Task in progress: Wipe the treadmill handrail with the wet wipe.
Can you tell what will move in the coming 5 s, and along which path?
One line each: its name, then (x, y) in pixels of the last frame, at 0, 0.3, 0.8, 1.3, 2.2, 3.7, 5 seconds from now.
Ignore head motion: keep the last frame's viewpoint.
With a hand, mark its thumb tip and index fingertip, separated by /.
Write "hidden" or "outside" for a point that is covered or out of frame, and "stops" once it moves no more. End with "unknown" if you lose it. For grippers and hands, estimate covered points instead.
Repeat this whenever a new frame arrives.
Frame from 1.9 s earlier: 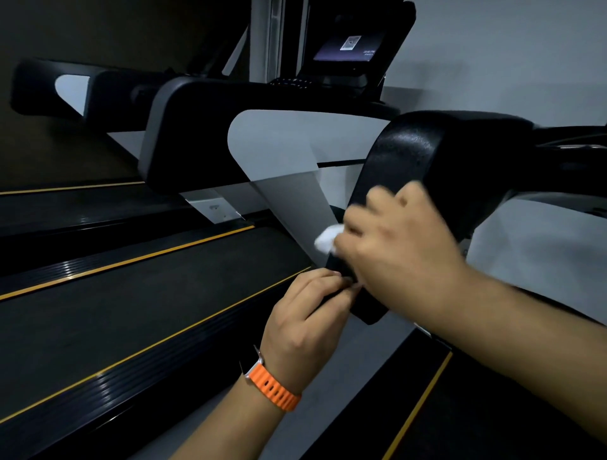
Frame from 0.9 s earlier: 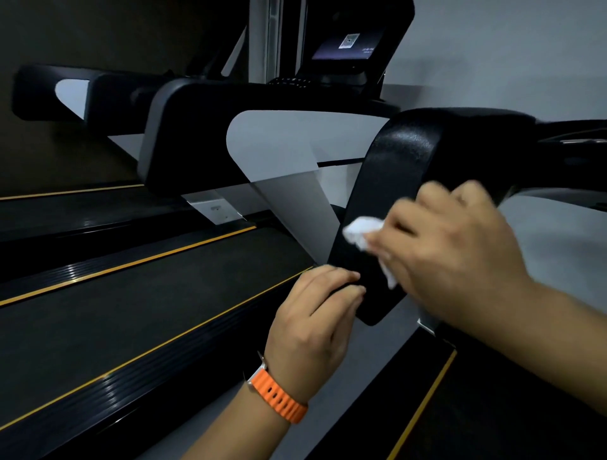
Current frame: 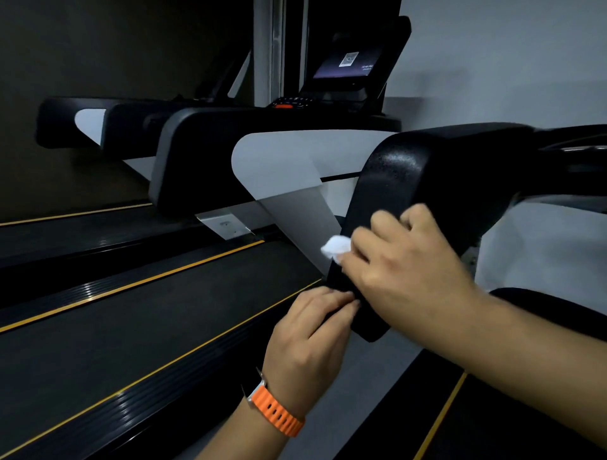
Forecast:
white wet wipe: (337, 248) (330, 290) (379, 142) (345, 263) (441, 90) hidden hidden
left hand: (339, 308)/(346, 298) (339, 325)/(343, 316) (358, 267)/(362, 256) (337, 297)/(347, 288) (399, 137)/(393, 122) unknown
right hand: (365, 251)/(370, 261) (362, 289)/(361, 293) (392, 133)/(382, 134) (381, 270)/(379, 279) (456, 87)/(438, 79) unknown

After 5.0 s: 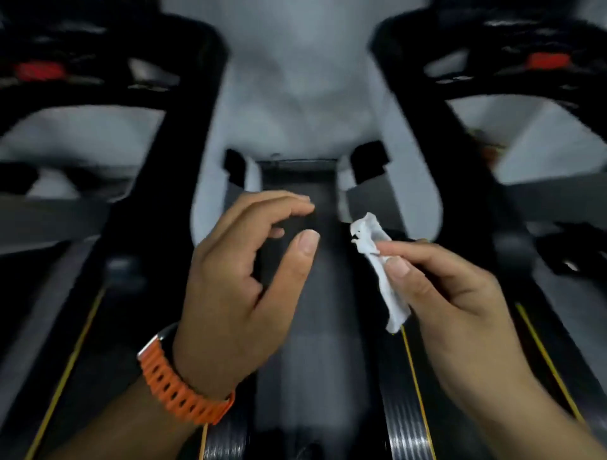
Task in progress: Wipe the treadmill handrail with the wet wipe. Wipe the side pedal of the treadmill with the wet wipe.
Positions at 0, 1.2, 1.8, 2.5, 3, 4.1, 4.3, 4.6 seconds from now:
white wet wipe: (381, 266) outside outside outside outside outside outside outside
left hand: (302, 224)/(310, 204) outside outside outside outside stops
right hand: (393, 265)/(374, 249) outside outside outside outside outside outside outside

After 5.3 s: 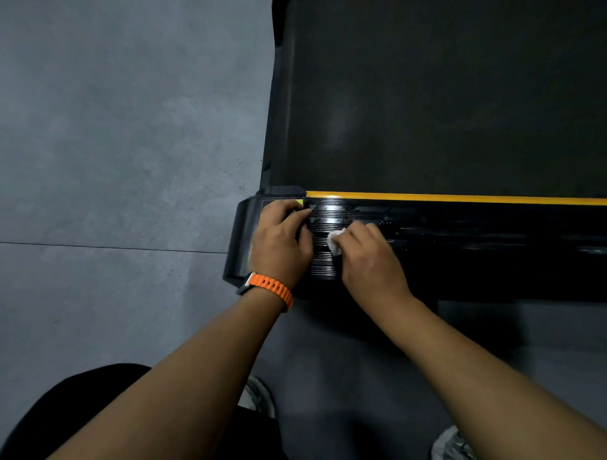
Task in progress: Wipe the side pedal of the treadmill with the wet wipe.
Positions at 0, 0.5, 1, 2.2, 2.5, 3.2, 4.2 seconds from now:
white wet wipe: (335, 242) (319, 262) (327, 271) (360, 246) (356, 234) (346, 213) (385, 216)
left hand: (300, 226)/(304, 213) (300, 225)/(303, 213) (300, 227)/(304, 214) (332, 246)/(332, 235) stops
right hand: (342, 252)/(329, 252) (338, 265)/(326, 266) (350, 275)/(336, 277) (380, 255)/(367, 253) (373, 240)/(363, 241) (369, 216)/(357, 218) (413, 221)/(399, 220)

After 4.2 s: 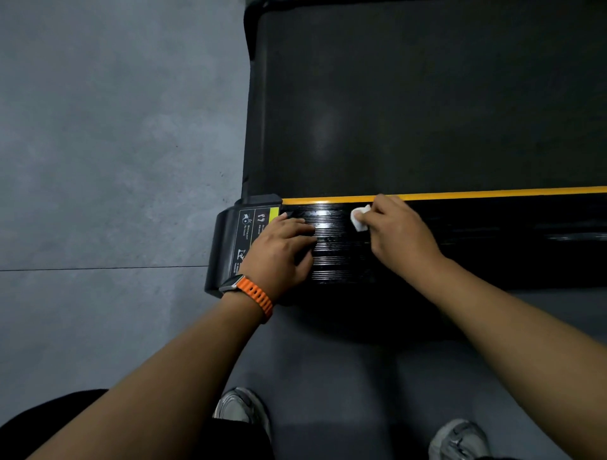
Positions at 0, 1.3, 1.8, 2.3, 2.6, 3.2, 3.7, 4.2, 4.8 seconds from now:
white wet wipe: (359, 218) (380, 245) (375, 263) (398, 271) (421, 267) (398, 251) (391, 228) (385, 211) (424, 206)
left hand: (306, 252)/(311, 239) (324, 268)/(342, 245) (330, 267)/(340, 246) (332, 266)/(342, 246) (347, 264)/(365, 243) (365, 261)/(369, 233) stops
right hand: (387, 221)/(373, 222) (389, 261)/(375, 252) (388, 281)/(372, 269) (408, 287)/(394, 276) (426, 282)/(414, 270) (415, 264)/(400, 248) (413, 237)/(399, 225) (405, 221)/(392, 210) (444, 214)/(429, 208)

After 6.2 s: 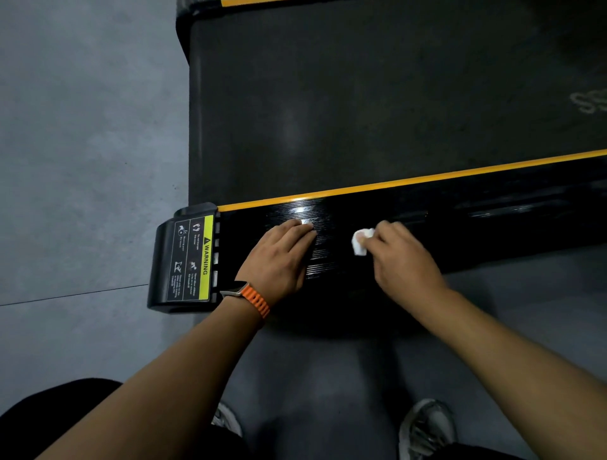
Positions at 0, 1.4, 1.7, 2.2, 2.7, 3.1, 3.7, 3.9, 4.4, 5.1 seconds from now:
white wet wipe: (361, 241) (376, 255) (396, 254) (424, 248) (396, 236) (401, 216) (387, 210) (389, 203) (375, 195) (424, 187)
left hand: (305, 259)/(308, 229) (301, 259)/(308, 231) (343, 252)/(342, 230) (375, 236)/(368, 216) stops
right hand: (390, 251)/(373, 240) (387, 264)/(377, 260) (413, 262)/(407, 262) (429, 260)/(425, 262) (416, 235)/(400, 238) (408, 218)/(398, 217) (402, 210)/(395, 211) (404, 202)/(397, 206) (388, 197)/(381, 201) (433, 189)/(427, 191)

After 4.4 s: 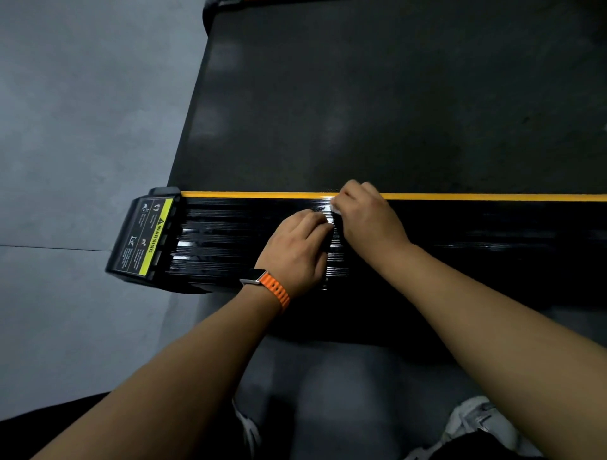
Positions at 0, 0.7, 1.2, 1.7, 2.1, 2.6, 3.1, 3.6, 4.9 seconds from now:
white wet wipe: (335, 205) (389, 205) (391, 216) (389, 231) (371, 248) (376, 264) (388, 273) (421, 271) (404, 224)
left hand: (321, 251)/(324, 225) (322, 250)/(325, 225) (322, 249)/(324, 226) (322, 250)/(325, 226) (321, 251)/(325, 227) (323, 251)/(325, 227) (324, 251)/(326, 225) (356, 254)/(358, 235) (383, 255)/(382, 228)
right hand: (347, 209)/(341, 212) (399, 208)/(392, 209) (394, 227)/(387, 227) (400, 243)/(385, 238) (399, 261)/(379, 254) (404, 273)/(386, 266) (412, 284)/(395, 275) (434, 284)/(423, 276) (419, 225)/(411, 226)

